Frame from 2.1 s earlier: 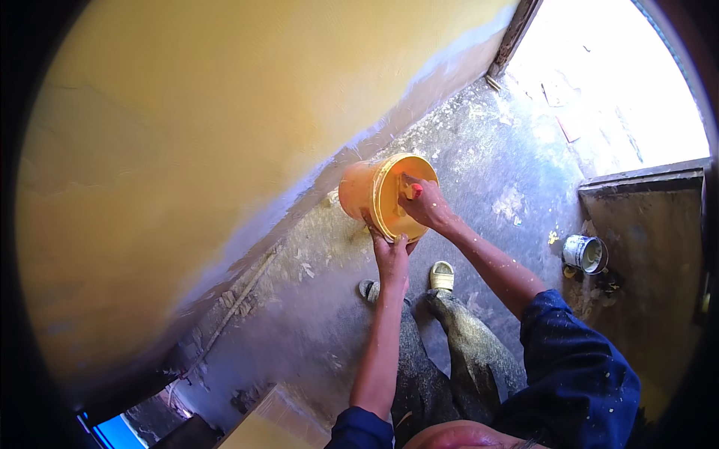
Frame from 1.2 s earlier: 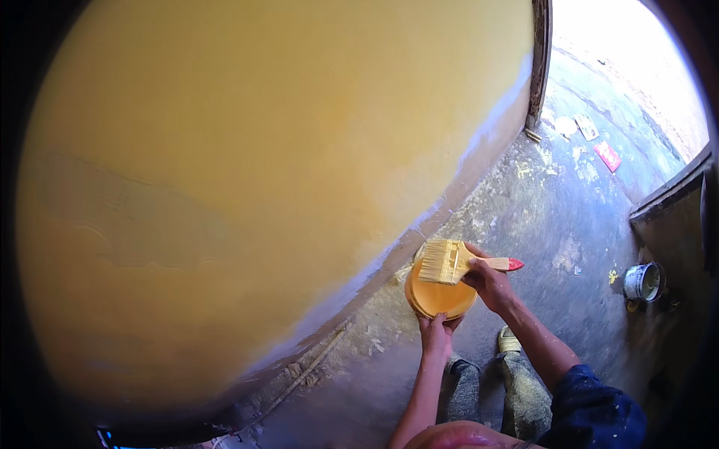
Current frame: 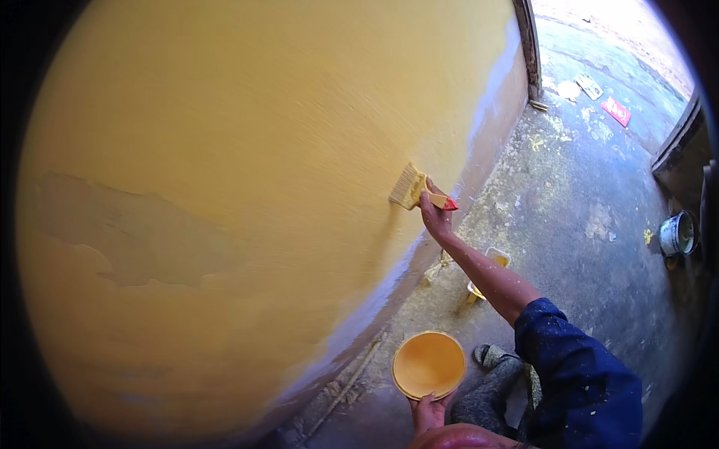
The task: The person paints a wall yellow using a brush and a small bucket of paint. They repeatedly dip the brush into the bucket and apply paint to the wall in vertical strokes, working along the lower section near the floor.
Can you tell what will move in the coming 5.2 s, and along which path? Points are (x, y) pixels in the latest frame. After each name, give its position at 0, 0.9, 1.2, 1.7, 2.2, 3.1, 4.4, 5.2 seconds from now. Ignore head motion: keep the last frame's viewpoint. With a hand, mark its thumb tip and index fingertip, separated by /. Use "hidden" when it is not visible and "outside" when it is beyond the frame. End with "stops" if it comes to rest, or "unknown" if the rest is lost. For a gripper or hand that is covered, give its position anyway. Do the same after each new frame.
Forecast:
small orange paint bucket: (429, 366) (448, 360) (450, 355) (449, 360) (437, 387) (423, 413) (429, 385) (368, 389)
wide paintbrush with red-tipped handle: (420, 191) (406, 166) (414, 147) (336, 59) (325, 60) (412, 207) (454, 183) outside
left hand: (435, 395)/(418, 378) (453, 386)/(442, 366) (459, 379)/(443, 363) (461, 391)/(444, 371) (451, 425)/(434, 402) outside/(422, 427) (441, 422)/(450, 405) (373, 437)/(355, 402)
right hand: (424, 189)/(429, 178) (406, 171)/(406, 150) (421, 151)/(421, 135) (348, 71)/(349, 49) (332, 62)/(320, 65) (409, 206)/(409, 209) (445, 176)/(447, 181) outside

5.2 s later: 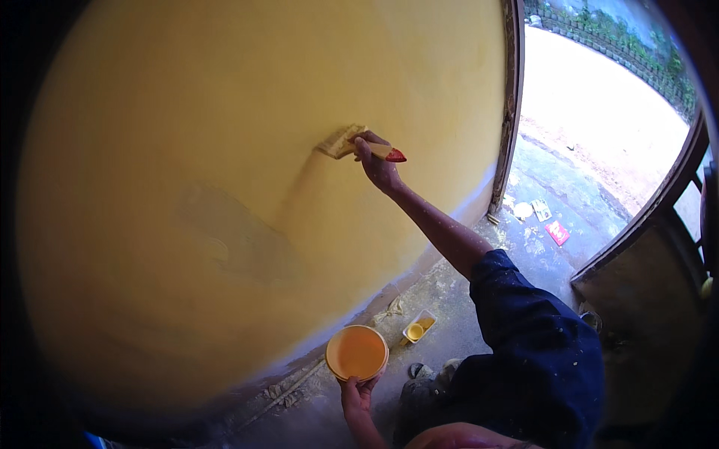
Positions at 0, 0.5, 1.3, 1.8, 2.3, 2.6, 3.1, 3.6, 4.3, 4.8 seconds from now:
small orange paint bucket: (357, 354) (347, 335) (396, 280) (411, 239) (411, 217) (420, 214) (419, 232) (417, 249) (399, 269) (378, 307)
wide paintbrush with red-tipped handle: (358, 145) (360, 202) (406, 86) (430, 111) (456, 170) (443, 210) (445, 218) (445, 235) (430, 164) (425, 181)
left hand: (358, 377)/(345, 363) (343, 360)/(338, 345) (397, 302)/(383, 291) (416, 259)/(395, 248) (422, 238)/(395, 231) (438, 236)/(410, 224) (439, 252)/(406, 242) (434, 269)/(404, 259) (404, 287)/(381, 278) (386, 326)/(364, 319)
right hand: (360, 145)/(354, 147) (356, 195)/(358, 201) (412, 92)/(406, 94) (433, 112)/(427, 116) (460, 164)/(453, 168) (436, 215)/(432, 213) (438, 219)/(433, 205) (442, 238)/(439, 225) (441, 166)/(438, 156) (428, 176)/(429, 171)

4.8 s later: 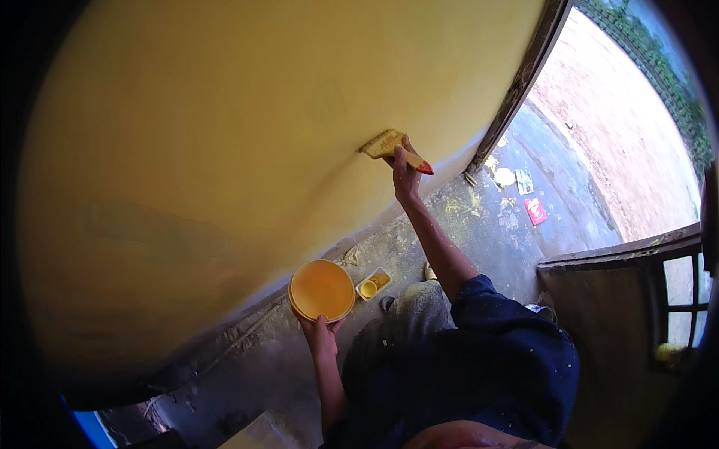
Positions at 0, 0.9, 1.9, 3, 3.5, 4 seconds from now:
small orange paint bucket: (321, 292) (320, 313) (348, 313) (292, 320) (289, 322) (296, 318)
wide paintbrush with red-tipped handle: (395, 150) (398, 120) (384, 176) (362, 161) (362, 203) (367, 201)
left hand: (327, 317)/(305, 302) (328, 341)/(306, 330) (355, 338)/(346, 325) (294, 347)/(289, 332) (292, 347)/(289, 332) (297, 342)/(294, 327)
right hand: (400, 147)/(404, 136) (407, 127)/(413, 107) (390, 178)/(393, 164) (366, 159)/(368, 143) (363, 198)/(366, 190) (367, 197)/(378, 192)

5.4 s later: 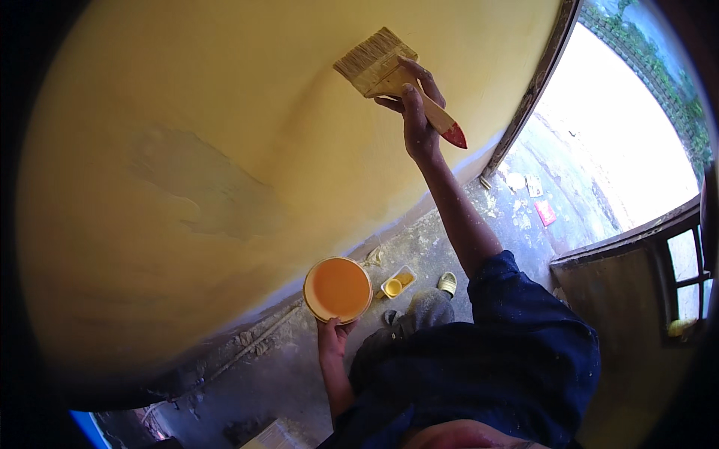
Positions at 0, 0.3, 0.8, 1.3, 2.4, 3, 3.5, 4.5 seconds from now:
small orange paint bucket: (338, 291) (335, 294) (331, 293) (329, 292) (322, 294) stops
wide paintbrush with red-tipped handle: (395, 82) (384, 197) (372, 183) (362, 139) (374, 155) (367, 190) (368, 205) (359, 191)
left hand: (339, 317)/(332, 301) (337, 320)/(330, 304) (333, 321)/(327, 305) (331, 320)/(326, 303) (323, 320)/(317, 306) stops
right hand: (405, 99)/(394, 85) (381, 182)/(377, 186) (376, 181)/(370, 181) (371, 151)/(364, 152) (375, 155)/(368, 160) (366, 186)/(363, 192) (366, 197)/(363, 199) (357, 196)/(356, 194)

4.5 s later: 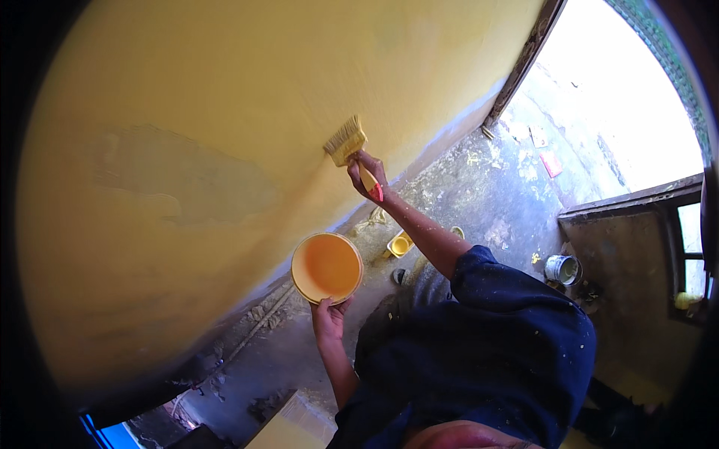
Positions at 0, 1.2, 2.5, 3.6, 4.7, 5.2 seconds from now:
small orange paint bucket: (327, 269) (324, 271) (362, 222) (381, 184) (341, 249) (309, 280)
wide paintbrush with red-tipped handle: (353, 153) (359, 159) (426, 108) (406, 171) (373, 208) (347, 189)
left hand: (330, 297)/(324, 282) (331, 299)/(323, 283) (374, 250)/(359, 237) (407, 212)/(372, 199) (345, 274)/(329, 256) (311, 306)/(299, 288)
right hand: (351, 158)/(350, 157) (360, 166)/(358, 163) (425, 99)/(420, 102) (400, 172)/(393, 162) (383, 201)/(373, 194) (347, 176)/(347, 167)

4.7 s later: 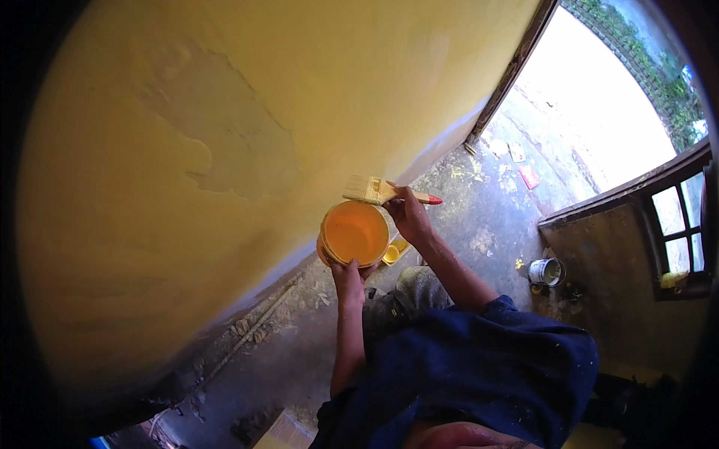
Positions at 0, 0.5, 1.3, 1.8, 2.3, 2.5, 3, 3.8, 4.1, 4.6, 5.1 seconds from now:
small orange paint bucket: (353, 236) (317, 269) (300, 278) (296, 290) (298, 298) (294, 309) (298, 288) (300, 278) (300, 278) (295, 282) (291, 280)
wide paintbrush with red-tipped handle: (386, 193) (358, 180) (377, 73) (352, 166) (353, 177) (343, 207) (347, 136) (335, 173) (306, 108) (306, 88) (300, 87)
left hand: (357, 259)/(339, 243) (320, 295)/(305, 279) (304, 306)/(291, 289) (301, 314)/(288, 300) (301, 326)/(290, 311) (299, 334)/(286, 319) (302, 316)/(292, 301) (305, 304)/(291, 289) (306, 304)/(291, 289) (304, 306)/(285, 294) (299, 305)/(281, 294)
right hand: (398, 185)/(386, 181) (360, 166)/(358, 161) (393, 90)/(383, 74) (354, 163)/(351, 151) (359, 181)/(364, 170) (347, 200)/(348, 195) (359, 146)/(362, 132) (336, 159)/(333, 151) (323, 130)/(328, 104) (321, 121)/(326, 94) (313, 113)/(305, 95)

